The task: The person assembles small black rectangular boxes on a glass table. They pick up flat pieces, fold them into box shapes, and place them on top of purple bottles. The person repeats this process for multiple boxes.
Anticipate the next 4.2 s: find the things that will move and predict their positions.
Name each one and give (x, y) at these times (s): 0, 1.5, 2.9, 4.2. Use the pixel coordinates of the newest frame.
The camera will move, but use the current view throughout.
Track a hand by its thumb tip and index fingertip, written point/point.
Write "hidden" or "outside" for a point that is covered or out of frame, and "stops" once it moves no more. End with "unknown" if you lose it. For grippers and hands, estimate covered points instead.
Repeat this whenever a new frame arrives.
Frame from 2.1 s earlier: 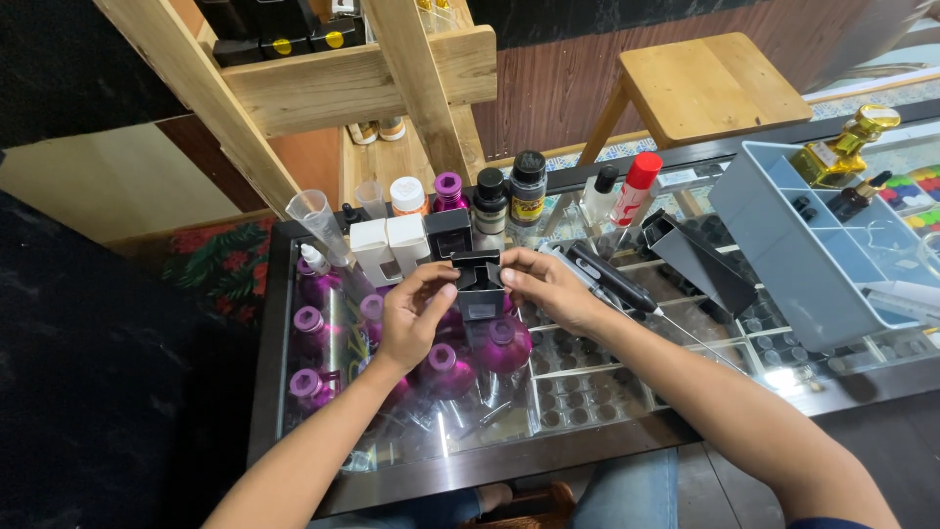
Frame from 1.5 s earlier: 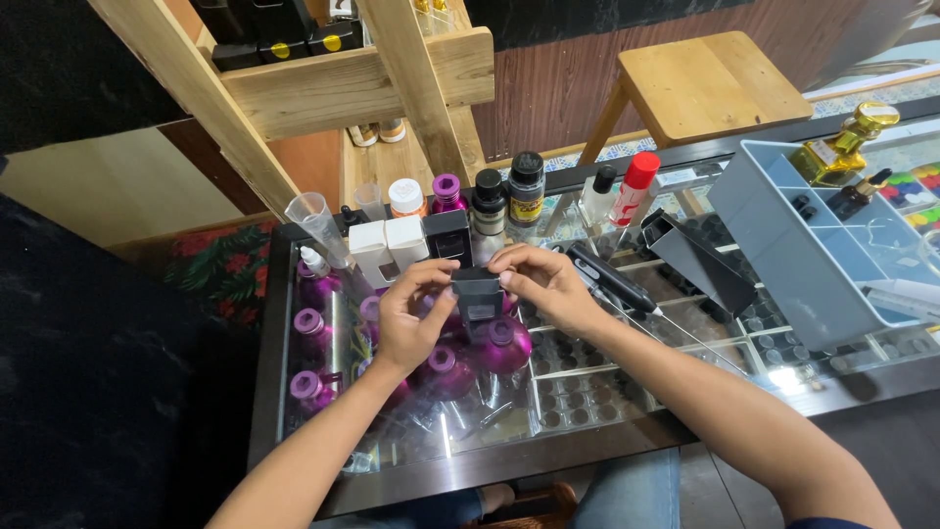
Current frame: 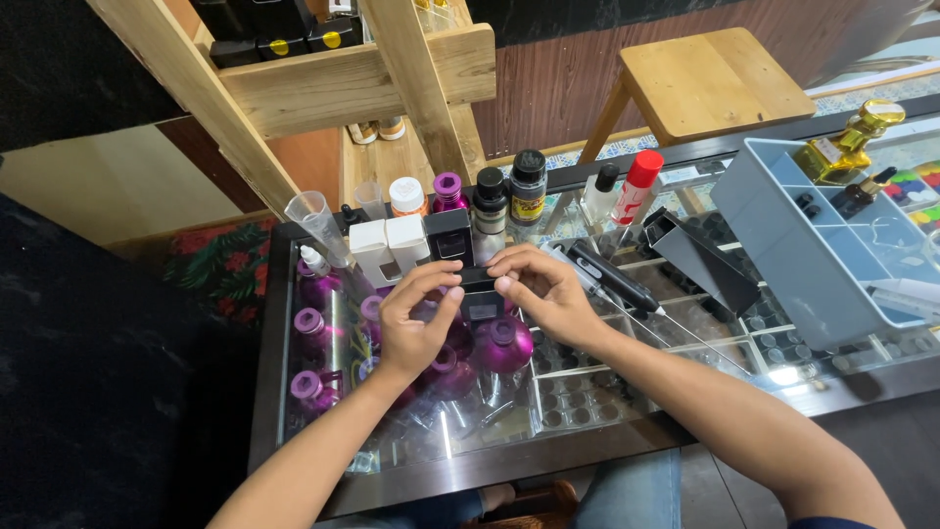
black window box: (480, 294) (508, 244) (491, 227) (491, 227)
black window box: (703, 262) (703, 262) (709, 267) (554, 288)
left hand: (463, 284)/(463, 278) (471, 311)/(463, 314) stops
right hand: (494, 283)/(487, 271) (516, 272)/(518, 226) (649, 262)/(650, 253) (545, 309)/(531, 272)

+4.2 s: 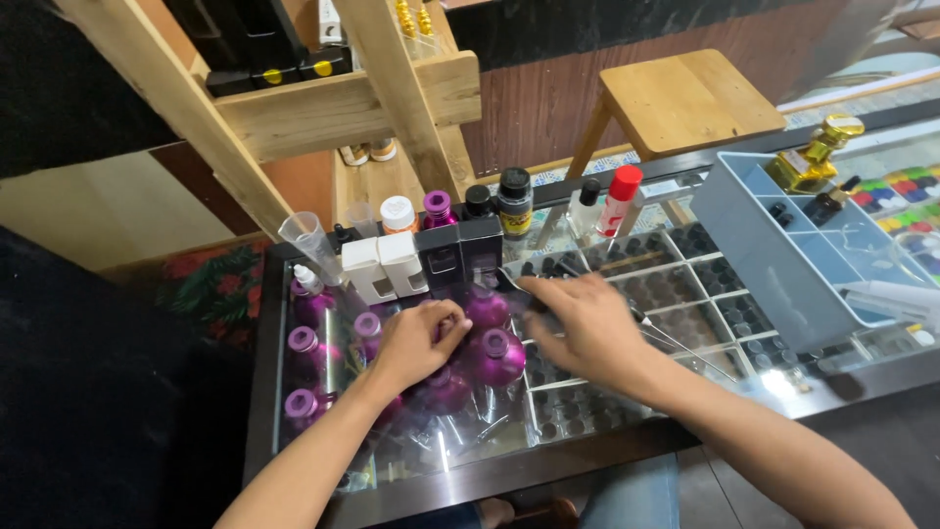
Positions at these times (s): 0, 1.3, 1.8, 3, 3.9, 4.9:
black window box: (540, 297) (453, 298) (444, 292) (455, 300) stops
left hand: (467, 326)/(460, 327) (469, 317)/(459, 267) (469, 317)/(438, 261) (465, 321)/(465, 267) (472, 316)/(458, 264) (469, 326)/(408, 300)
right hand: (534, 318)/(519, 283) (465, 311)/(467, 267) (493, 287)/(500, 232) (483, 290)/(485, 259) (482, 293)/(482, 277) (468, 342)/(465, 271)

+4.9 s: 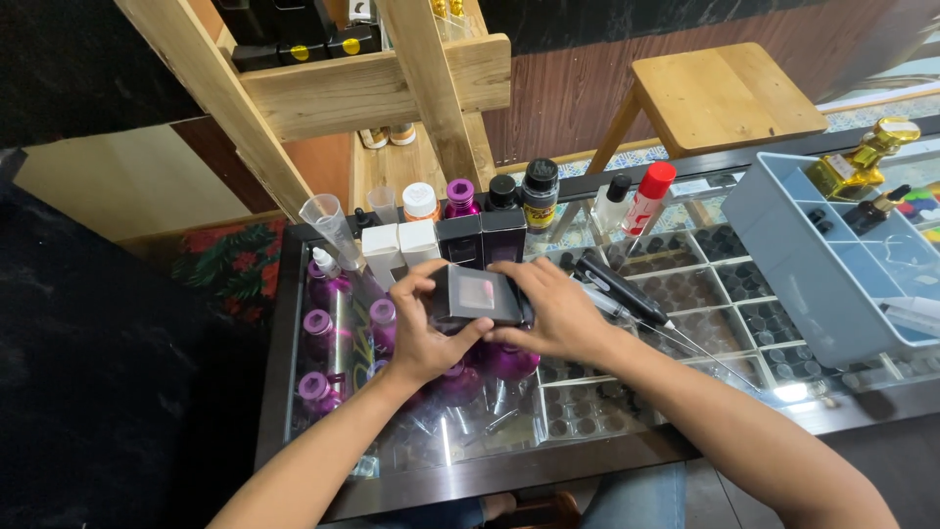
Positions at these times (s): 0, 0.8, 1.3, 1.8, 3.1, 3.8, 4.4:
clear perfume bottle with black cap: (609, 206) (609, 206) (609, 206) (609, 206) (609, 206) (603, 207) (577, 237)
left hand: (492, 322)/(431, 292) (496, 318)/(464, 269) (497, 316)/(465, 269) (500, 330)/(477, 276) stops
right hand: (489, 338)/(489, 265) (531, 294)/(535, 270) (523, 296)/(526, 282) (513, 321)/(515, 224) (556, 260)/(574, 241) (593, 221)/(621, 181) (574, 223)/(598, 225)

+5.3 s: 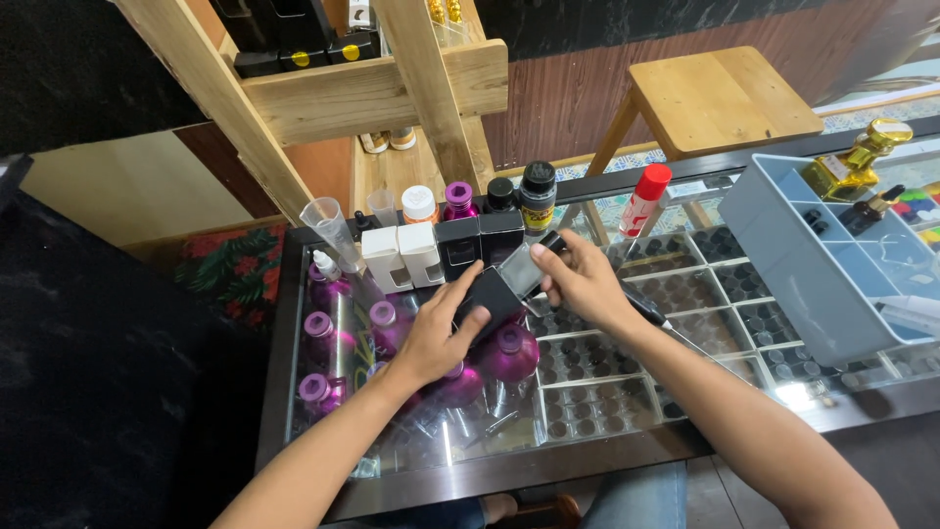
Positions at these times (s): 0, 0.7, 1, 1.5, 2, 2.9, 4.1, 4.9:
black window box: (488, 301) (484, 297) (490, 297) (493, 297) (497, 297) (496, 304) (497, 303) (509, 301)
clear perfume bottle with black cap: (527, 266) (506, 281) (503, 283) hidden hidden hidden hidden hidden
left hand: (484, 312)/(482, 269) (492, 318)/(481, 277) (499, 323)/(494, 295) (494, 318)/(489, 292) (438, 283)/(453, 282) (478, 299)/(475, 287) (481, 300)/(479, 285) (486, 303)/(479, 273)
right hand: (533, 247)/(535, 264) (514, 288)/(513, 258) (506, 295)/(504, 267) (549, 270)/(519, 236) (530, 276)/(508, 266) (516, 287)/(507, 274) (513, 300)/(508, 287) (511, 313)/(520, 289)

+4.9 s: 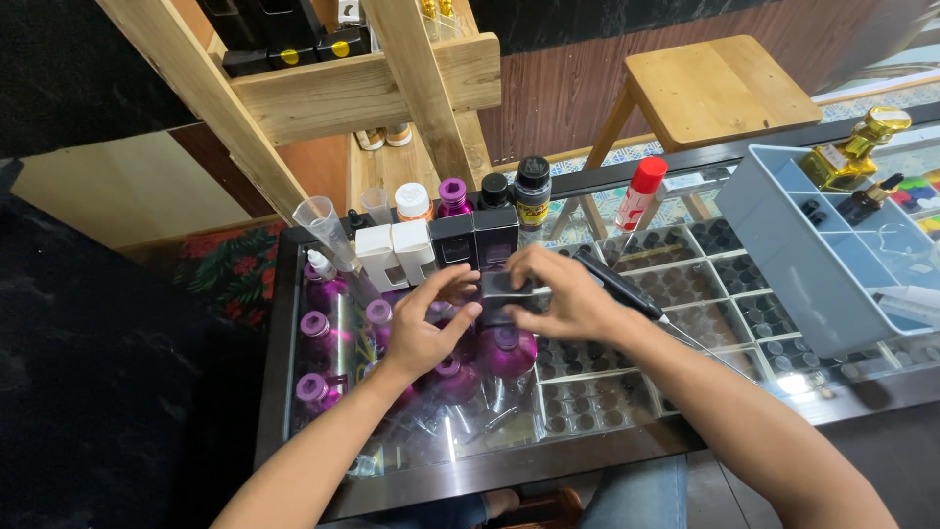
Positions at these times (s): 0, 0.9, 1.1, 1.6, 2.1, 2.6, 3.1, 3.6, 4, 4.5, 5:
black window box: (505, 298) (536, 227) (536, 227) (537, 227) (537, 227) (537, 227) (537, 227) (537, 227) (541, 239) (502, 297) (482, 310)
spray can with red cap: (640, 194) (640, 194) (640, 194) (640, 194) (641, 194) (578, 203) (565, 202) stops
black handheld mixer: (620, 285) (656, 252) (651, 262) stops
left hand: (481, 302)/(473, 271) (480, 309)/(482, 298) (479, 310)/(481, 297) (482, 313)/(481, 304) (482, 314)/(481, 305) (480, 313)/(479, 305) (479, 313)/(479, 307) (481, 309)/(480, 305) (482, 306)/(481, 303) (448, 289)/(501, 277) (449, 291)/(465, 252)
right hand: (506, 311)/(515, 287) (535, 236)/(535, 194) (534, 238)/(535, 195) (591, 247)/(615, 266) (621, 220)/(646, 210) (558, 230)/(584, 213) (558, 231)/(574, 203) (548, 235)/(544, 201) (542, 259)/(545, 220) (510, 285)/(512, 250) (508, 258)/(502, 213)

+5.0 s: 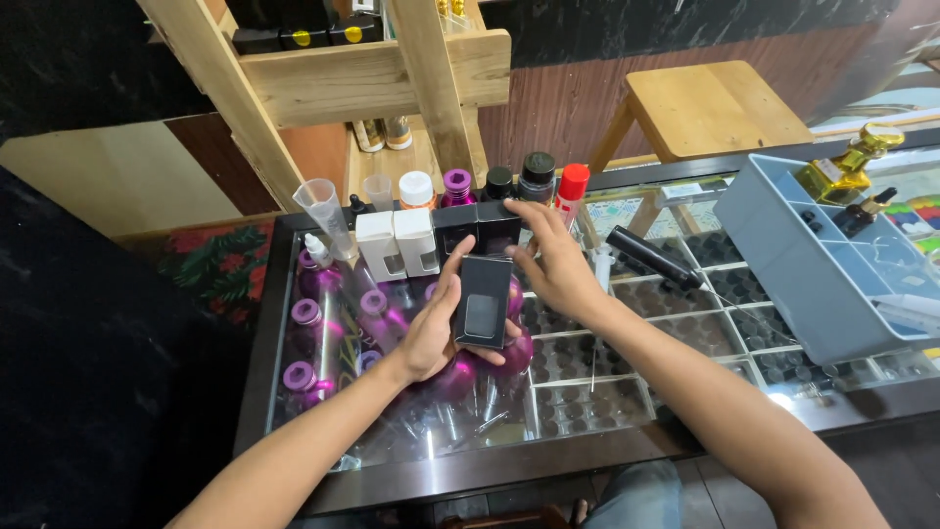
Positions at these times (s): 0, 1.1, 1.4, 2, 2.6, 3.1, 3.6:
black window box: (499, 226) (487, 296) (478, 296) (480, 295) (468, 292) (465, 296) (480, 275)
black window box: (483, 301) (472, 307) (470, 307) (470, 306) (458, 292) (455, 286) (478, 254)
black window box: (455, 231) (455, 231) (455, 231) (493, 220) (495, 281) (495, 300) (487, 303)
left hand: (454, 274)/(470, 239) (489, 309)/(460, 255) (483, 312)/(457, 255) (482, 309)/(454, 250) (463, 282)/(453, 249) (460, 290)/(456, 248) (486, 340)/(463, 237)
right hand: (512, 248)/(509, 201) (501, 280)/(501, 246) (496, 222)/(492, 185) (502, 218)/(506, 191) (508, 246)/(501, 224) (488, 278)/(473, 237) (484, 335)/(507, 208)

